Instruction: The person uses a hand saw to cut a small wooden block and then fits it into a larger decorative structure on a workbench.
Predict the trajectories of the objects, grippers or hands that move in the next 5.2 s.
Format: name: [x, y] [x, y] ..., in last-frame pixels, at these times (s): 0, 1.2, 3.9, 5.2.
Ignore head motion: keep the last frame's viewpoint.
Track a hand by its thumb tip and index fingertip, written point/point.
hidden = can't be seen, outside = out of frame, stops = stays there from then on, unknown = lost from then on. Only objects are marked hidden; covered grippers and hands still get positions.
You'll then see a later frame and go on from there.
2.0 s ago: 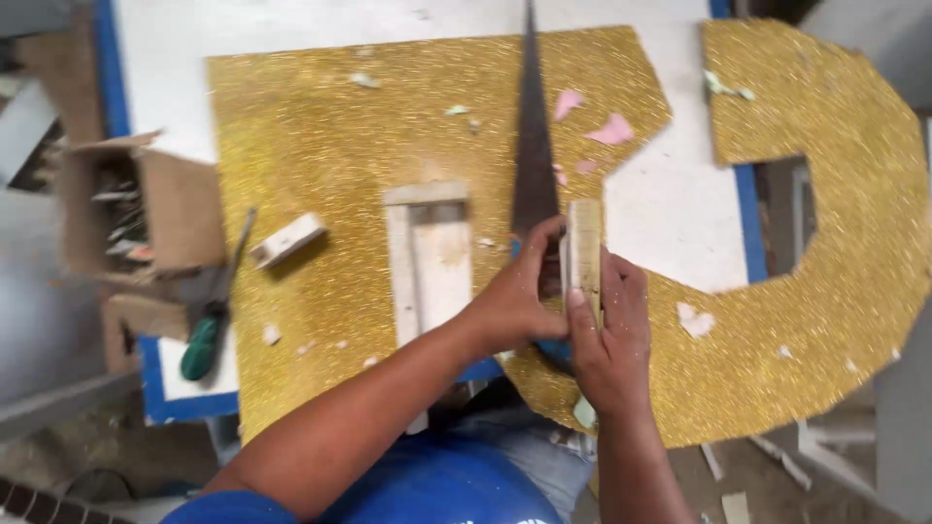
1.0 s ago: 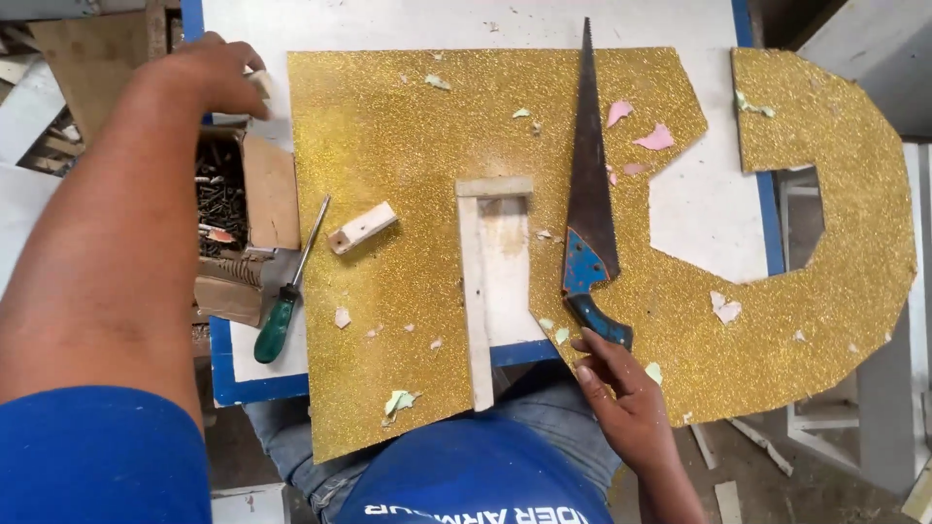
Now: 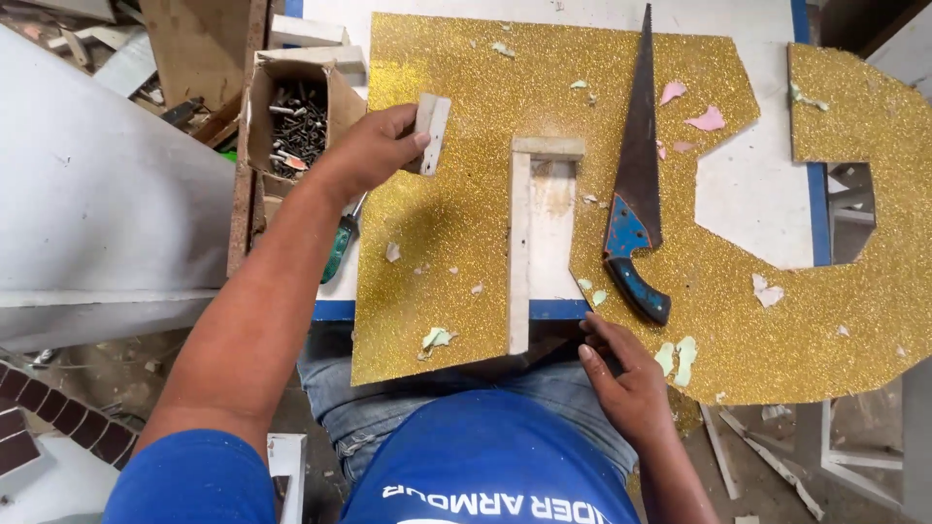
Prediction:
short wooden block with holes: [430, 134] hidden [311, 36] [311, 36]
long wooden strip: hidden hidden outside [587, 229]
left hand: [430, 139]/[446, 131] [494, 12]/[482, 7] [409, 216]/[381, 178] [626, 280]/[586, 231]
right hand: [584, 353]/[587, 317] [597, 403]/[610, 371] outside [624, 413]/[620, 370]

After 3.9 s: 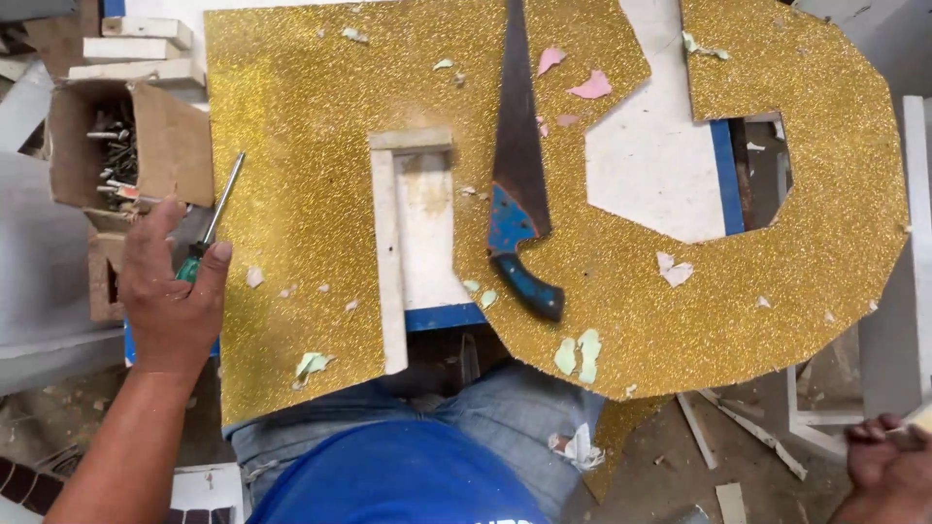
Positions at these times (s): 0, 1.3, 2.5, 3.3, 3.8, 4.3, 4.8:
long wooden strip: [919, 422] [432, 236] [532, 365] [492, 362] [497, 366] [487, 360] [487, 352]
left hand: [223, 247]/[178, 209] [457, 296]/[432, 239] [419, 153]/[431, 136] [408, 153]/[444, 139] [418, 154]/[452, 123] [417, 152]/[442, 151] [427, 157]/[451, 137]
right hand: [908, 423]/[903, 426] [496, 435]/[505, 382] [524, 415]/[553, 350] [486, 414]/[510, 365] [483, 418]/[520, 356] [485, 403]/[506, 351] [485, 399]/[507, 350]

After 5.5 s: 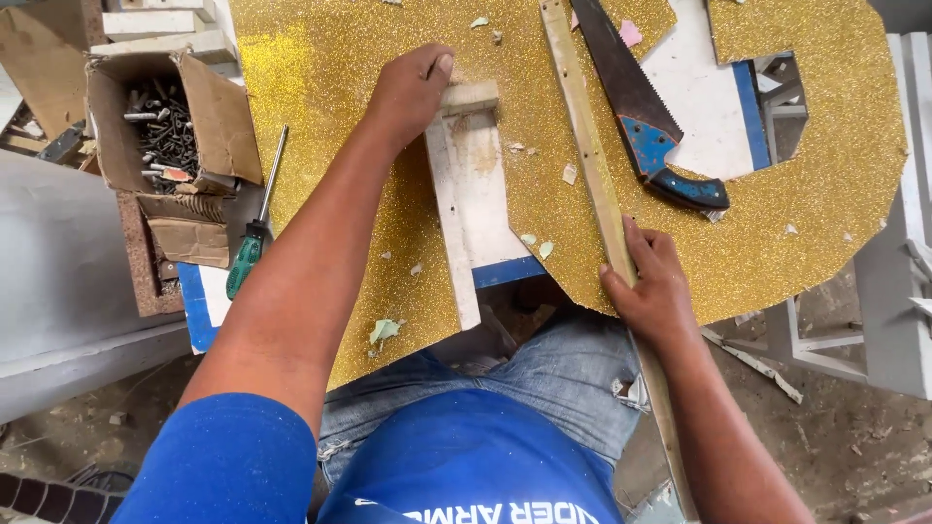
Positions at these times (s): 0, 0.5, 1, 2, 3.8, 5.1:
long wooden strip: [617, 255] [610, 238] [610, 246] [612, 243] [544, 314] [538, 307]
left hand: [448, 64]/[456, 68] [428, 161]/[420, 127] [424, 88]/[416, 58] [443, 110]/[443, 96] [431, 104]/[485, 77] [428, 99]/[492, 82]
right hand: [603, 269]/[624, 214] [603, 264]/[625, 218] [602, 265]/[628, 216] [602, 264]/[628, 216] [542, 359]/[560, 305] [535, 360]/[556, 308]

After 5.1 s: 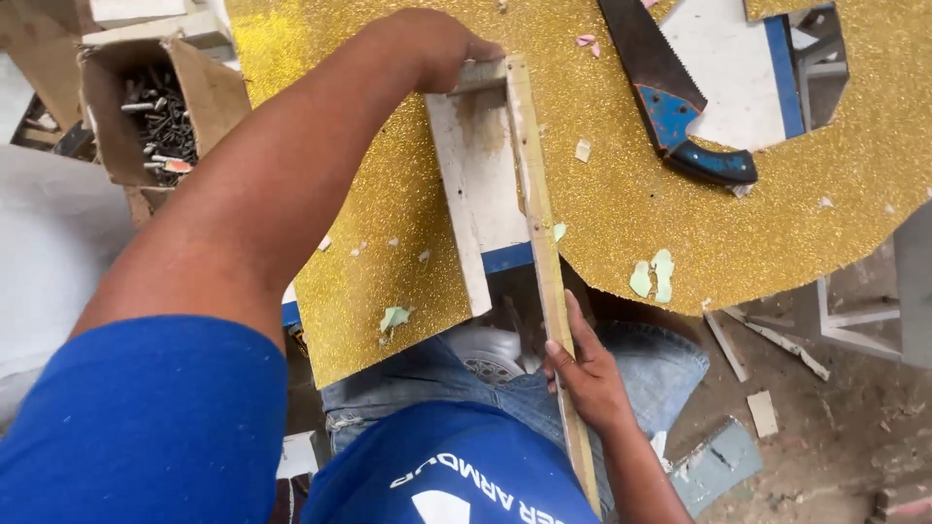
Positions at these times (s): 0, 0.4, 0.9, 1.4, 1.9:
long wooden strip: [552, 291] [551, 280] [549, 283] stops
left hand: [432, 75]/[499, 53] [448, 88]/[498, 49] [485, 92]/[497, 46] [481, 84]/[499, 44] [470, 96]/[498, 45]

